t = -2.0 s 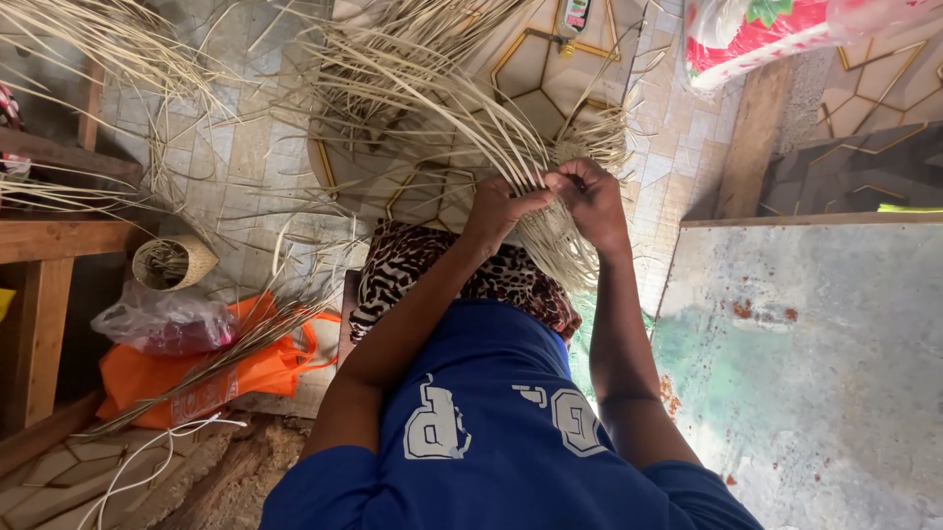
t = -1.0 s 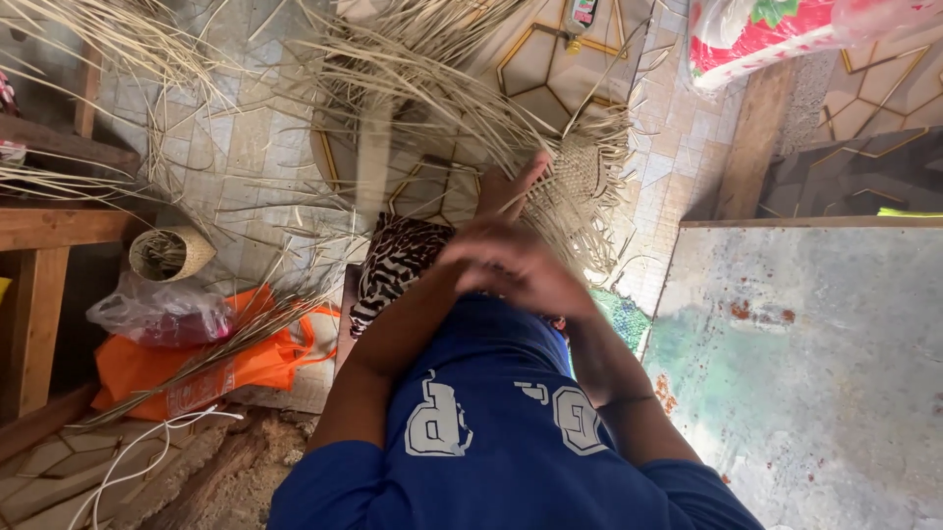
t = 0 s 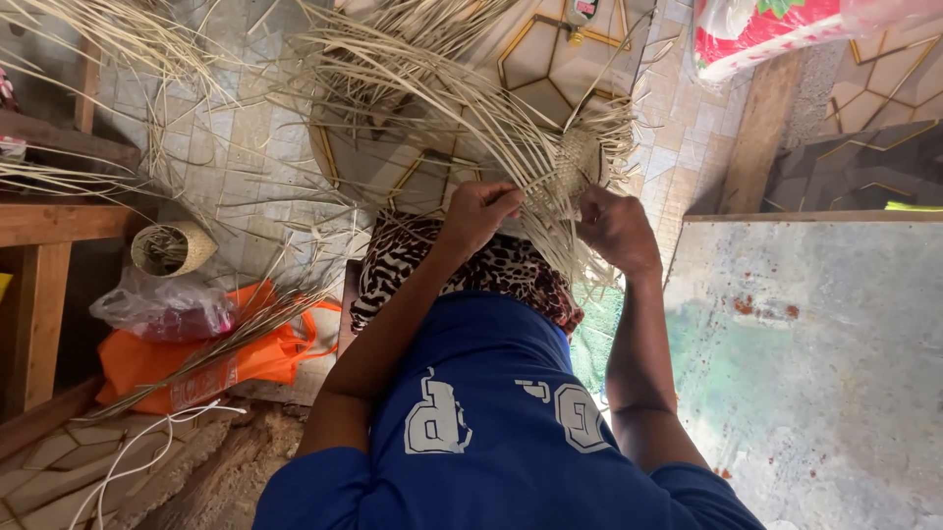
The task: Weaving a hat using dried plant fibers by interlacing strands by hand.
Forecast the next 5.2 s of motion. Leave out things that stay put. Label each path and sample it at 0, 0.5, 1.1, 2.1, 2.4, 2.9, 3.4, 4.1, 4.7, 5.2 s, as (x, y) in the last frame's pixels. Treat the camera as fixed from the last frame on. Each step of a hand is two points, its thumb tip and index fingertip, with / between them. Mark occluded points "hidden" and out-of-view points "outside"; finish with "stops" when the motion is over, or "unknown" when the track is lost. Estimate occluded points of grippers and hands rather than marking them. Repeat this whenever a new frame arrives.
partly woven straw hat with loose strands: (570, 174) (566, 187) (566, 189) (564, 189) (565, 193) (564, 193) (563, 195) (563, 198) stops
left hand: (518, 191)/(526, 204) (529, 205)/(535, 202) (535, 204)/(543, 199) (532, 195)/(526, 201) (539, 201)/(540, 199) (532, 188)/(540, 189) (531, 188)/(541, 196) (540, 197)/(545, 203) (543, 198)/(544, 194) (545, 198)/(541, 197)
right hand: (580, 228)/(585, 219) (561, 194)/(555, 179) (562, 195)/(557, 181) (546, 213)/(546, 207) (541, 192)/(541, 187) (542, 209)/(543, 194) (538, 200)/(541, 195) (540, 184)/(534, 174) (540, 195)/(541, 179) (549, 188)/(543, 180)

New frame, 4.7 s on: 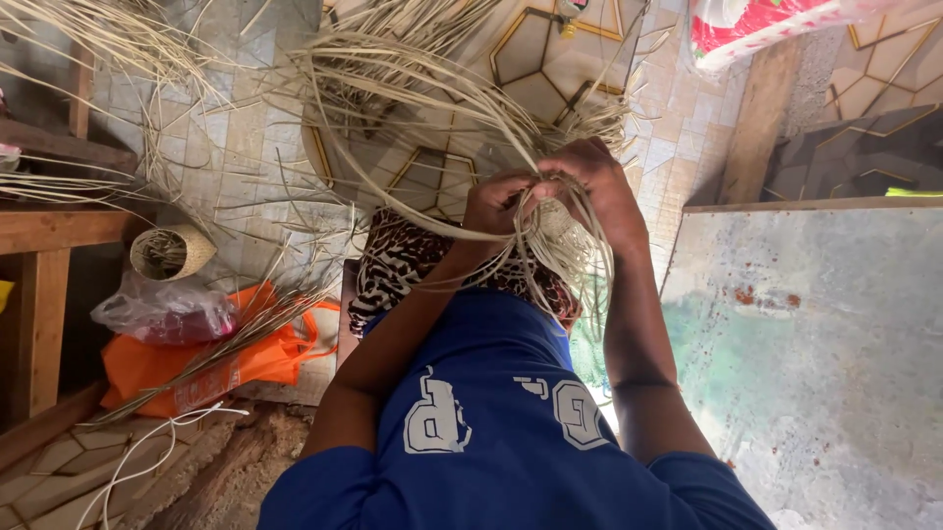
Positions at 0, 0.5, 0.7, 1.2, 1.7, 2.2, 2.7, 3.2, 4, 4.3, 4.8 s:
partly woven straw hat with loose strands: (560, 191) (561, 194) (558, 193) (556, 191) (556, 191) (555, 185) (556, 183) (541, 163) (533, 155) (532, 157) (545, 156)
left hand: (540, 189)/(541, 186) (542, 189)/(538, 189) (540, 183)/(536, 188) (542, 185)/(542, 185) (540, 190)/(546, 186) (532, 185)/(539, 192) (526, 176)/(529, 186) (520, 146)/(509, 168) (451, 83)/(453, 82) outside/(303, 16) (488, 170)/(495, 169)
right hand: (536, 187)/(537, 169) (545, 179)/(539, 171) (541, 184)/(542, 181) (539, 174)/(534, 160) (545, 168)/(543, 164) (531, 217)/(527, 164) (721, 28)/(721, 3) (464, 203)/(489, 165) (513, 219)/(525, 217) (585, 217)/(612, 203) (547, 189)/(552, 165)

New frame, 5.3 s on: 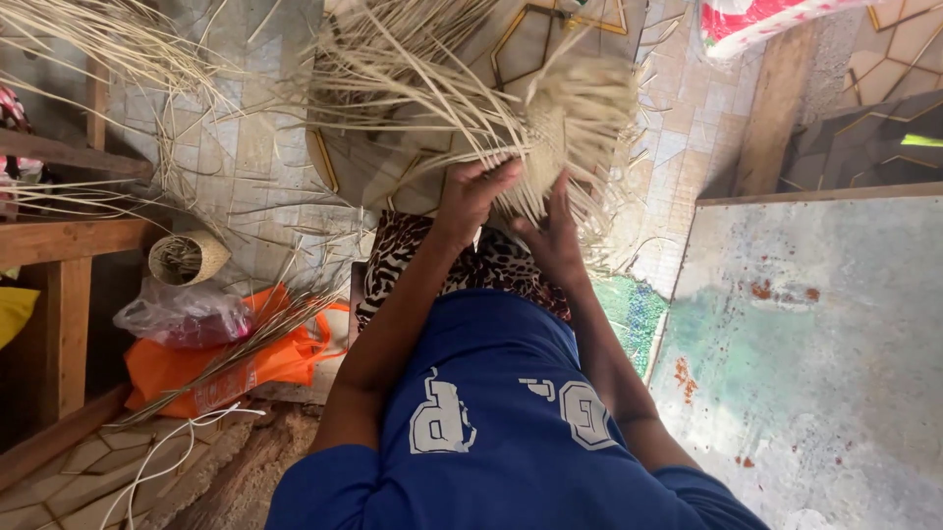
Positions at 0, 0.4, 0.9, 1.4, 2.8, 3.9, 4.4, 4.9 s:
partly woven straw hat with loose strands: (542, 144) (517, 138) (529, 155) (546, 149) (558, 163) stops
left hand: (514, 178)/(517, 164) (489, 163)/(485, 153) (520, 180)/(507, 168) (523, 137)/(510, 159) (512, 190)/(516, 188) (527, 193)/(532, 188) (508, 178)/(522, 169) (515, 176)/(514, 184)
right hand: (507, 215)/(565, 169) (534, 164)/(536, 142) (514, 163)/(513, 157) (393, 315)/(383, 305) (553, 175)/(555, 150) (539, 182)/(534, 172) (532, 197)/(536, 187) (529, 189)/(528, 177)

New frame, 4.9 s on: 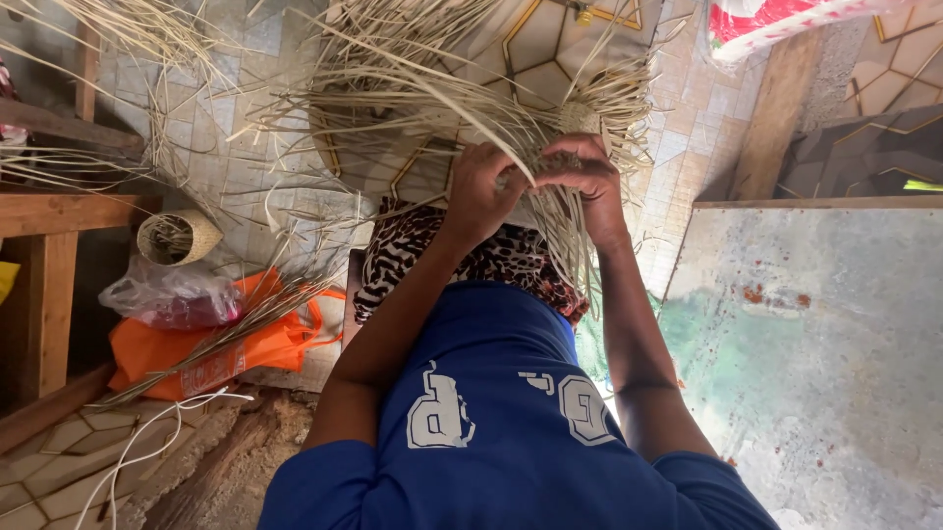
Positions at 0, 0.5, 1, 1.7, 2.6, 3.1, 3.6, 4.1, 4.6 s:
left hand: (521, 167)/(518, 176) (531, 166)/(540, 170) (537, 169)/(538, 168) (534, 172)/(539, 170) (538, 172)/(547, 160) (541, 173)/(545, 177) (549, 172)/(548, 186) (539, 168)/(547, 169) (522, 183)/(538, 164)
right hand: (534, 181)/(534, 169) (535, 158)/(538, 152) (537, 165)/(538, 149) (542, 155)/(541, 145) (543, 164)/(545, 162) (541, 167)/(543, 152) (561, 157)/(547, 163) (560, 169)/(550, 171) (557, 175)/(548, 174)

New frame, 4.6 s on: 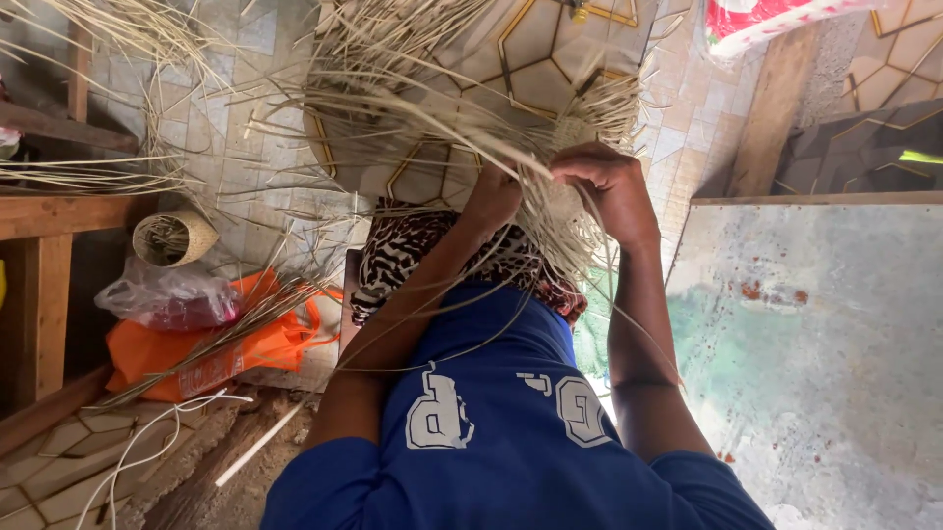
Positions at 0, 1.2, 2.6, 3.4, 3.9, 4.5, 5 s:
partly woven straw hat with loose strands: (563, 174) (558, 159) (551, 156) (565, 166) (552, 144) (539, 139) (540, 140)
left hand: (520, 182)/(535, 162) (540, 144)/(535, 136) (321, 28)/(358, 71) (436, 59)/outside (471, 69)/(445, 63) (490, 165)/(488, 178) (501, 173)/(495, 192)
right hand: (554, 173)/(546, 172) (544, 155)/(532, 148) (598, 219)/(676, 186) (551, 241)/(605, 199) (536, 224)/(578, 173) (533, 223)/(570, 170) (530, 220)/(571, 170)

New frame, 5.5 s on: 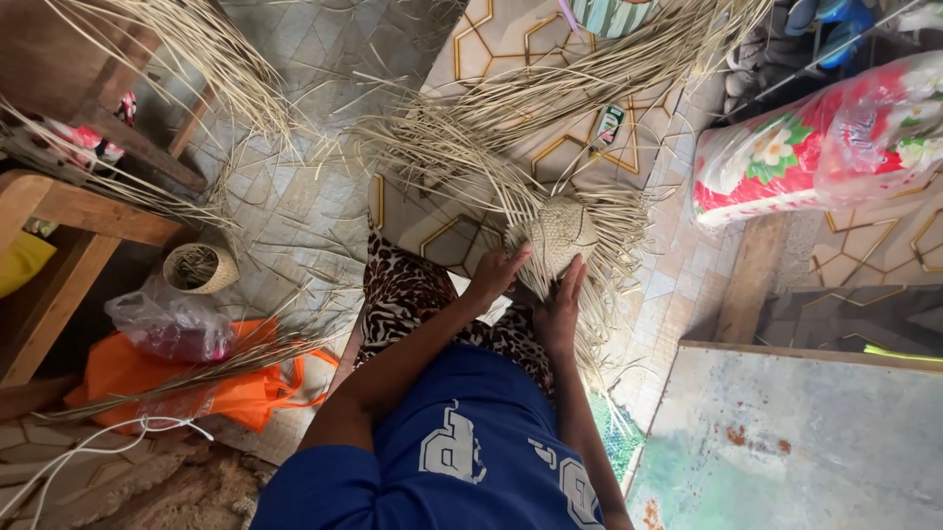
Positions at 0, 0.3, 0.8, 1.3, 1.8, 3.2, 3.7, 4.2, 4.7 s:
partly woven straw hat with loose strands: (557, 236) (559, 234) (563, 227) (549, 211) (544, 203) (522, 182) stops
left hand: (527, 248)/(510, 272) (527, 247)/(510, 272) (521, 242)/(523, 258) (487, 238)/(501, 242) (373, 276)/(364, 279) (367, 290)/(367, 308) (372, 294)/(368, 314) (366, 298)/(366, 311) (355, 283)/(354, 302)
right hand: (539, 302)/(579, 259) (536, 301)/(580, 260) (540, 297)/(587, 261) (530, 287)/(571, 255) (520, 278)/(573, 252) (515, 279)/(567, 250) (521, 282)/(569, 251) (514, 275)/(564, 244) (498, 267)/(555, 242)

